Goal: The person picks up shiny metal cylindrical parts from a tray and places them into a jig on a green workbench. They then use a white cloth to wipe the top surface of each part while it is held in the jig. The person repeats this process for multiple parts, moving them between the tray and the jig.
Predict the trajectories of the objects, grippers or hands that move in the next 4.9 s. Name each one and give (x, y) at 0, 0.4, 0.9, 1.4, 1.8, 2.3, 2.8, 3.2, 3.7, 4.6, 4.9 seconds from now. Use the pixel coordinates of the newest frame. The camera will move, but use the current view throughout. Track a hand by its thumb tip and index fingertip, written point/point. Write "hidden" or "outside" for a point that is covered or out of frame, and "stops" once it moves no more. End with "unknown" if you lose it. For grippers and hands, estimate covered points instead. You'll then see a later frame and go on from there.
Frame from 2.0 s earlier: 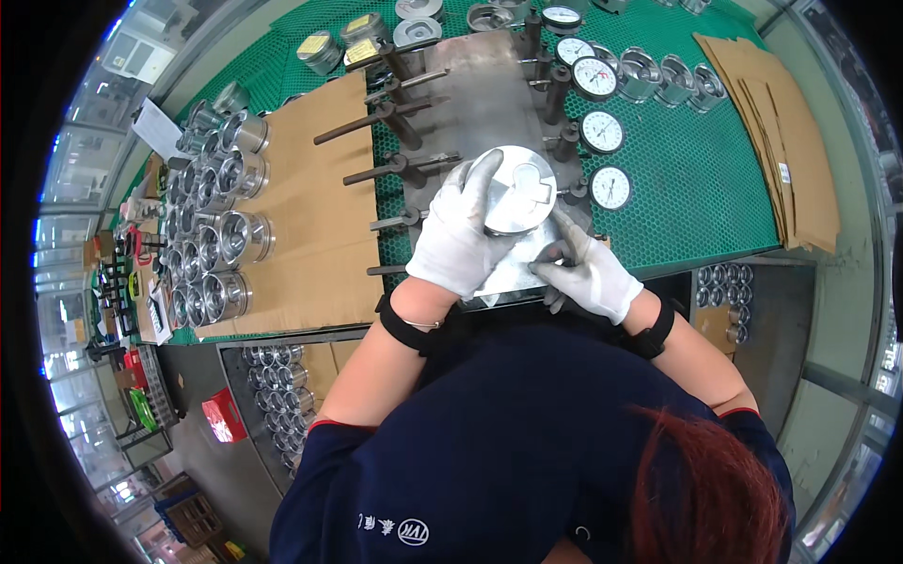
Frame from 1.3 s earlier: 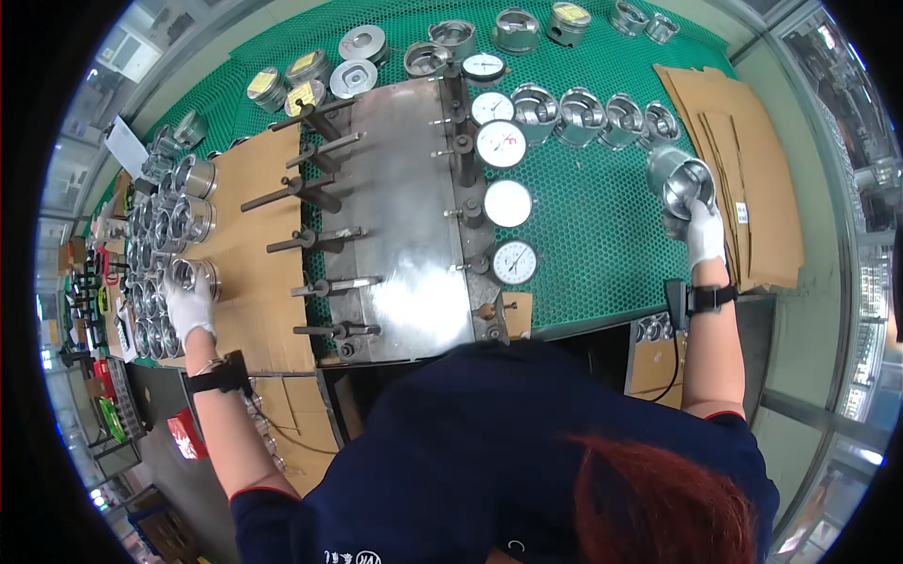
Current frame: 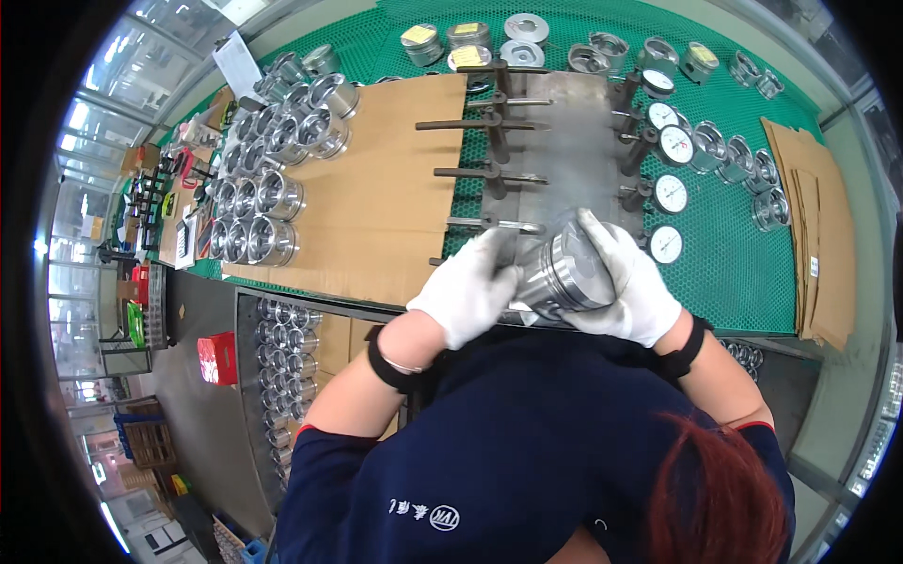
shiny metal piston: (564, 271) (577, 254) (587, 228) (588, 226) (595, 213) (598, 183) (599, 183) (598, 183) (604, 174) (604, 135) (604, 134)
left hand: (517, 269)/(514, 229) (570, 289)/(570, 217) (580, 263)/(583, 192) (583, 260)/(583, 190) (575, 235)/(596, 168) (572, 214)/(594, 145) (571, 213)/(594, 141) (572, 208)/(594, 140) (579, 203)/(580, 144) (587, 179)/(585, 104) (587, 182)/(584, 102)
right hand: (567, 313)/(583, 209) (591, 303)/(615, 228) (588, 301)/(611, 252) (586, 300)/(612, 251) (578, 286)/(614, 227) (572, 265)/(620, 206) (571, 262)/(620, 207) (574, 258)/(622, 202) (593, 219)/(619, 180) (576, 188)/(622, 155) (575, 187)/(619, 158)

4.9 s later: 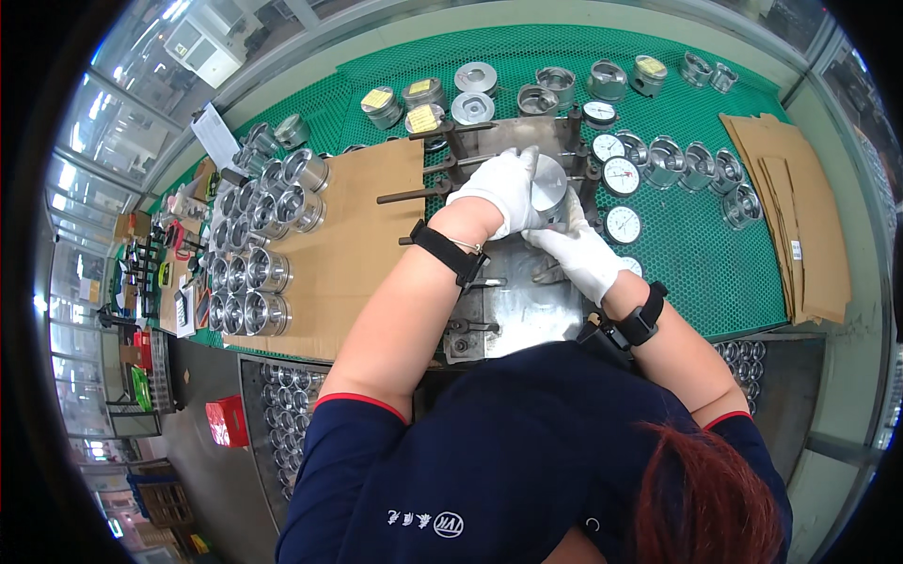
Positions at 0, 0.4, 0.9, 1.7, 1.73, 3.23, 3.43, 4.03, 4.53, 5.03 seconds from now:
shiny metal piston: (542, 185) (540, 190) (536, 159) (538, 148) (534, 145) (474, 198) (655, 293) (723, 213) (701, 207) (701, 207)
left hand: (543, 227)/(530, 148) (538, 224)/(529, 163) (533, 186)/(522, 137) (525, 175)/(525, 134) (523, 170)/(524, 130) (502, 182)/(490, 132) (626, 295)/(621, 233) (421, 324)/(402, 304) (257, 308)/(250, 287) (267, 304)/(260, 275)
right hand: (528, 237)/(573, 196) (604, 226)/(624, 172) (672, 290)/(696, 265) unknown

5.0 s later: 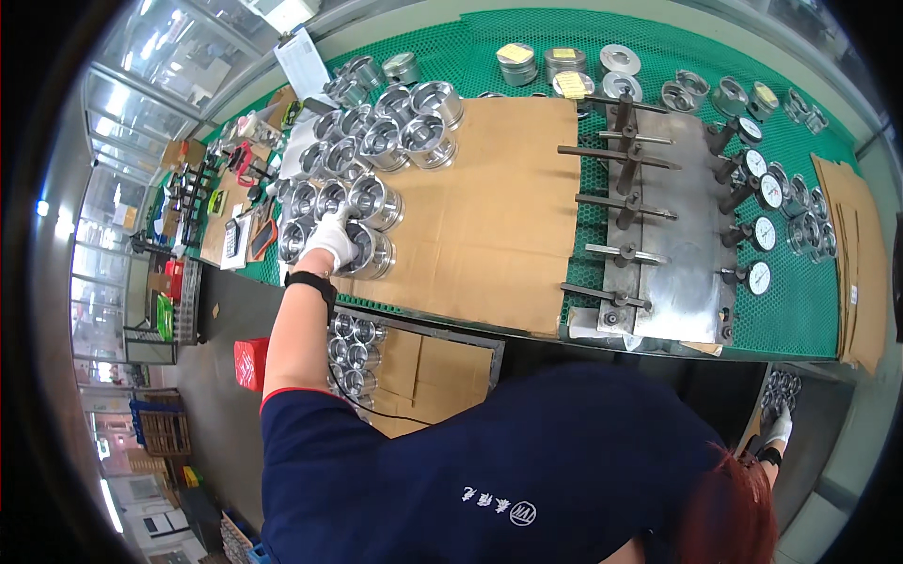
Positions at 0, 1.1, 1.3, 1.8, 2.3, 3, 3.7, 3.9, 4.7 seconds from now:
shiny metal piston: (364, 251) (506, 276) stops
shiny metal piston: (374, 202) (516, 216) stops
shiny metal piston: (325, 245) (446, 263) stops
shiny metal piston: (333, 200) (458, 205) stops
shiny metal piston: (293, 241) (307, 249) (314, 244) (369, 283) (501, 357) (713, 295) (706, 259) (705, 259) (814, 310)
shiny metal piston: (302, 202) (311, 205) (318, 202) (400, 226) (409, 232) stops
left hand: (357, 245)/(353, 212) (321, 226)/(302, 209) (329, 218)/(312, 208) (408, 253)/(393, 246) (477, 300)/(467, 258) (676, 317)/(697, 249) (689, 295)/(700, 226) (691, 295)/(700, 226) (649, 278)/(654, 233)
right hand: (787, 400)/(780, 398) (778, 396)/(777, 392) (781, 402)/(781, 398) (818, 308)/(820, 296) (754, 284)/(752, 239) (689, 319)/(710, 243) (694, 327)/(710, 282) (693, 328)/(709, 281) (817, 304)/(813, 270)

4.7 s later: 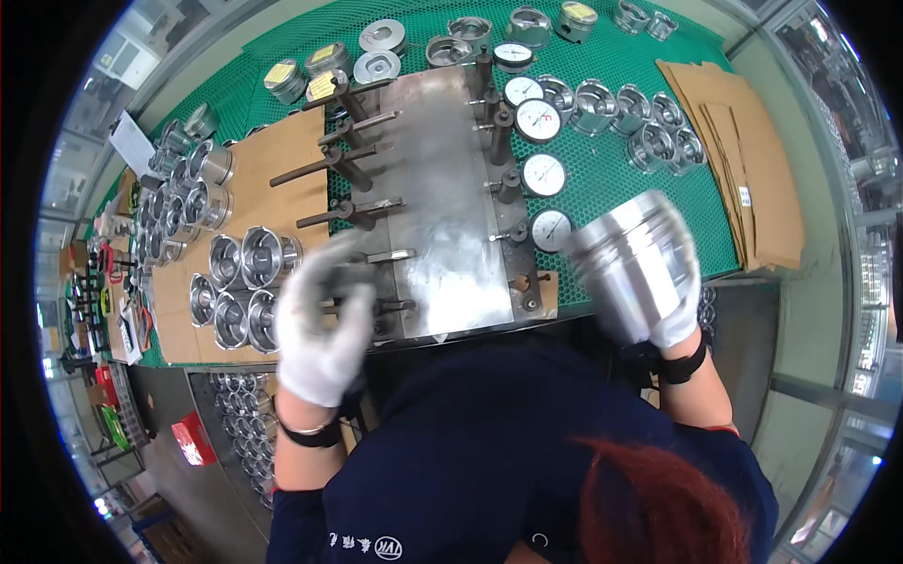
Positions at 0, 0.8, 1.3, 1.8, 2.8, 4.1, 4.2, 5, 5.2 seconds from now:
shiny metal piston: (271, 319) (282, 344) (435, 306) (465, 265) (464, 233) (567, 139) stops
shiny metal piston: (233, 319) (233, 319) (233, 319) (233, 319) (233, 319) (263, 347) (266, 348) (454, 268) (461, 258)
shiny metal piston: (631, 265) (610, 142) stops
left hand: (357, 298)/(345, 248) (272, 322)/(269, 332) (386, 325)/(399, 314) (460, 300)/(437, 226) (465, 279)/(437, 197) (256, 320)/(250, 325) (254, 323)/(256, 329) (451, 302)/(436, 224) (461, 295)/(439, 216)
right hand: (650, 246)/(641, 200) (632, 151)/(634, 144) (459, 350)/(453, 224) (479, 310)/(476, 227) (481, 313)/(500, 252) (586, 151)/(577, 150) (594, 156)/(586, 150) (467, 301)/(457, 216) (486, 316)/(496, 244)

